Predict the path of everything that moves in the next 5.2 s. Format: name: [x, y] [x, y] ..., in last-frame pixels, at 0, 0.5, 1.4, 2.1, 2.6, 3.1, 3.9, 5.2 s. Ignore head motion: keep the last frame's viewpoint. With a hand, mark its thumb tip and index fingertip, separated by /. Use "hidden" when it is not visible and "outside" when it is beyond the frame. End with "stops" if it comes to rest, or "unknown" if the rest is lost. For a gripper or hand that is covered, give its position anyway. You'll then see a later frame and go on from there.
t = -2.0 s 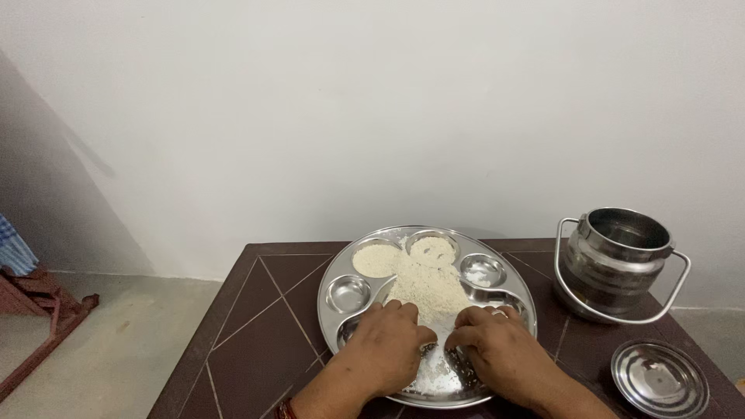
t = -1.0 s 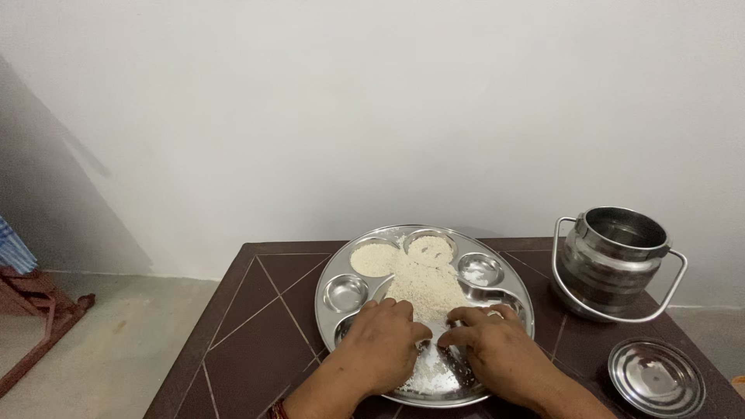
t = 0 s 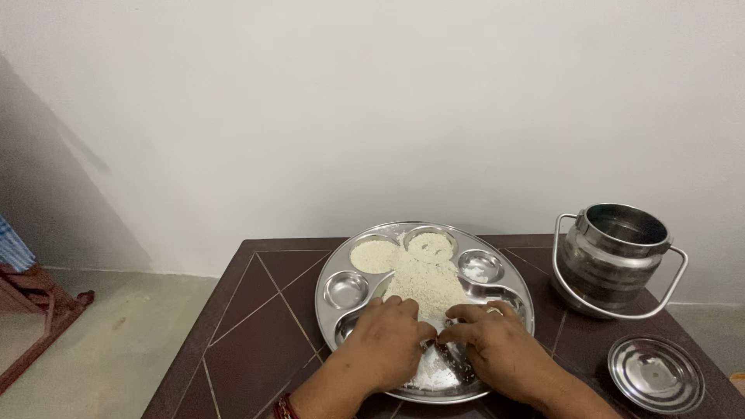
left hand: [414, 349]/[428, 343] [416, 352]/[425, 348] [430, 352]/[432, 346] [355, 283]/[341, 284] [430, 339]/[434, 337] [425, 353]/[431, 336] [432, 356]/[439, 351] [418, 348]/[424, 333]
right hand: [464, 348]/[438, 337] [464, 356]/[443, 349] [472, 335]/[454, 323] [462, 338]/[449, 329] [463, 339]/[449, 333] [464, 342]/[448, 329] [467, 341]/[449, 322] [463, 345]/[447, 334]

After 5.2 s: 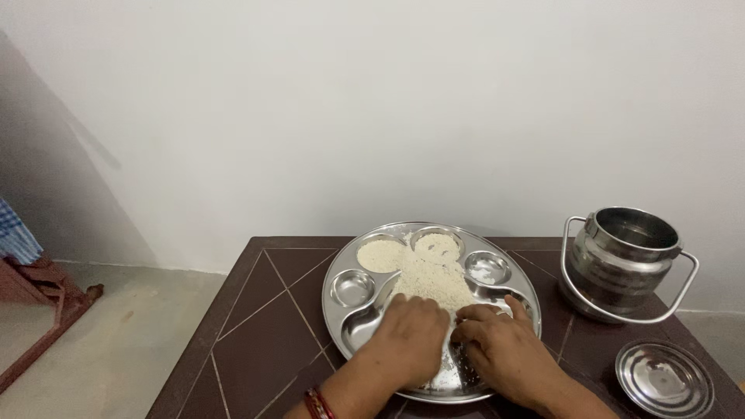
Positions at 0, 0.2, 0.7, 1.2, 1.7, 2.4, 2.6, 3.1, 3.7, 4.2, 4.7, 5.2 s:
left hand: [424, 347]/[429, 332] [391, 286]/[378, 296] [416, 312]/[411, 316] [430, 336]/[435, 333] [365, 289]/[353, 288] [425, 386]/[431, 369] [398, 341]/[413, 310] [401, 332]/[403, 322] [396, 333]/[407, 324] [398, 333]/[406, 327] [408, 326]/[406, 325] [370, 304]/[356, 283]
right hand: [469, 345]/[452, 334] [462, 342]/[446, 327] [462, 348]/[445, 329] [467, 341]/[451, 319] [464, 336]/[457, 326] [472, 340]/[458, 327] [449, 370]/[432, 356] [461, 349]/[444, 330] [436, 339]/[417, 314] [462, 337]/[450, 322] stops

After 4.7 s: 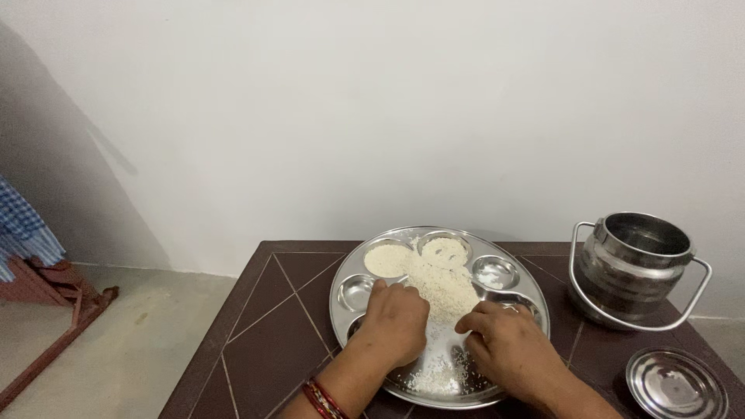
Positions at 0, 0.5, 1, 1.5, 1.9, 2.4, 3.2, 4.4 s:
left hand: [415, 328]/[413, 328] [376, 306]/[363, 285] [400, 353]/[410, 342] [421, 370]/[441, 373] [410, 334]/[410, 327] [433, 358]/[435, 354] [398, 318]/[412, 308] [427, 365]/[433, 362]
right hand: [468, 338]/[458, 327] [469, 340]/[460, 330] [477, 342]/[462, 337] [478, 335]/[462, 332] [480, 354]/[454, 350] [478, 323]/[464, 318] [484, 337]/[461, 323] [467, 328]/[453, 312]

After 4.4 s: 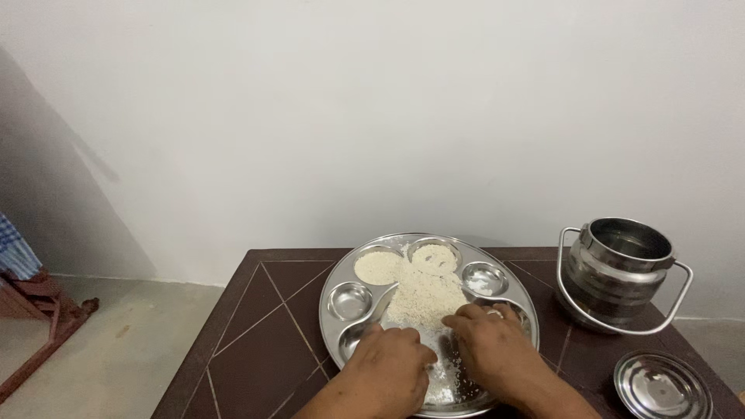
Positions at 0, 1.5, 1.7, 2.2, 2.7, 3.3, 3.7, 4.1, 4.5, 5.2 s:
left hand: [420, 375]/[426, 372] [403, 360]/[423, 349] [410, 366]/[419, 350] [411, 371]/[433, 365] [407, 366]/[420, 355] [405, 360]/[413, 357] [403, 360]/[408, 351] [408, 366]/[416, 358] [397, 361]/[398, 354] [408, 370]/[409, 363]
right hand: [459, 336]/[445, 320] [480, 357]/[447, 342] [468, 347]/[450, 339] [484, 350]/[449, 340] [480, 356]/[438, 345] [476, 352]/[440, 348] [484, 345]/[455, 337] [482, 342]/[463, 335] [486, 336]/[461, 328] [455, 360]/[451, 340]

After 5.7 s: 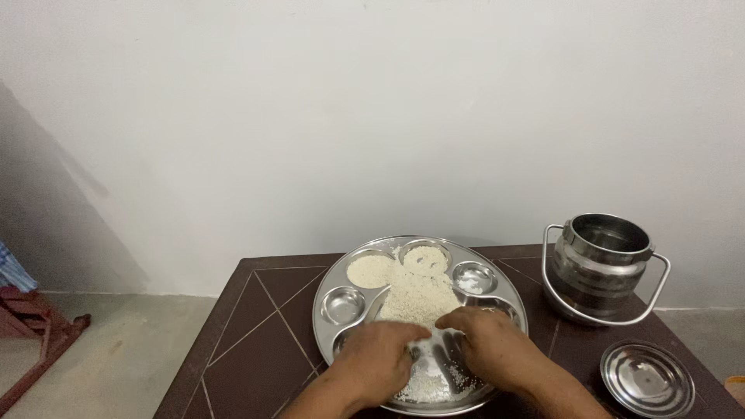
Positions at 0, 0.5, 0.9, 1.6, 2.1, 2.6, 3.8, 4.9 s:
left hand: [405, 355]/[427, 337] [385, 329]/[400, 317] [402, 362]/[415, 354] [408, 363]/[417, 349] [408, 360]/[418, 352] [408, 367]/[420, 359] [411, 359]/[419, 355] [369, 297]/[360, 315]
right hand: [454, 339]/[436, 324] [476, 323]/[436, 292] [463, 343]/[441, 335] [462, 352]/[438, 343] [461, 354]/[440, 342] [467, 355]/[440, 344] [464, 361]/[441, 352] [463, 343]/[450, 348]

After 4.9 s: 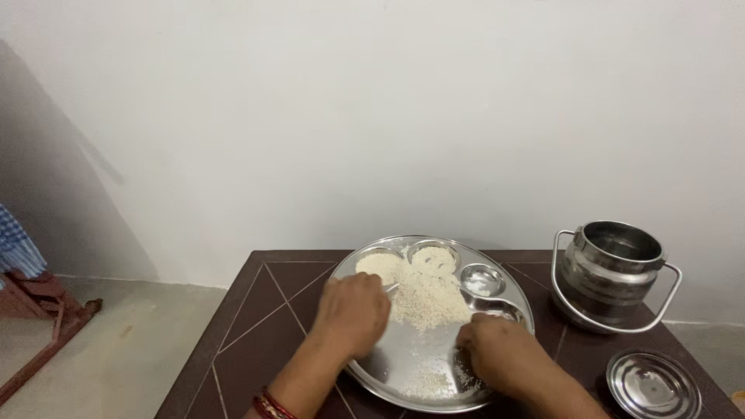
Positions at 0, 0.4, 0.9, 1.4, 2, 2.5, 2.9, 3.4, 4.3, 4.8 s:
left hand: [382, 294]/[372, 312] [353, 304]/[347, 296] [406, 347]/[405, 340] [408, 369]/[417, 358] [414, 348]/[417, 340] [412, 345]/[420, 329] [403, 334]/[414, 325] [412, 353]/[425, 338] [413, 348]/[421, 343] [419, 338]/[409, 334]
right hand: [473, 344]/[459, 348] [476, 327]/[461, 325] [481, 338]/[468, 336] [470, 337]/[456, 332] [468, 353]/[444, 345] [469, 352]/[445, 344] [472, 350]/[447, 343] [465, 353]/[441, 340] [469, 357]/[442, 347] [472, 355]/[445, 345]

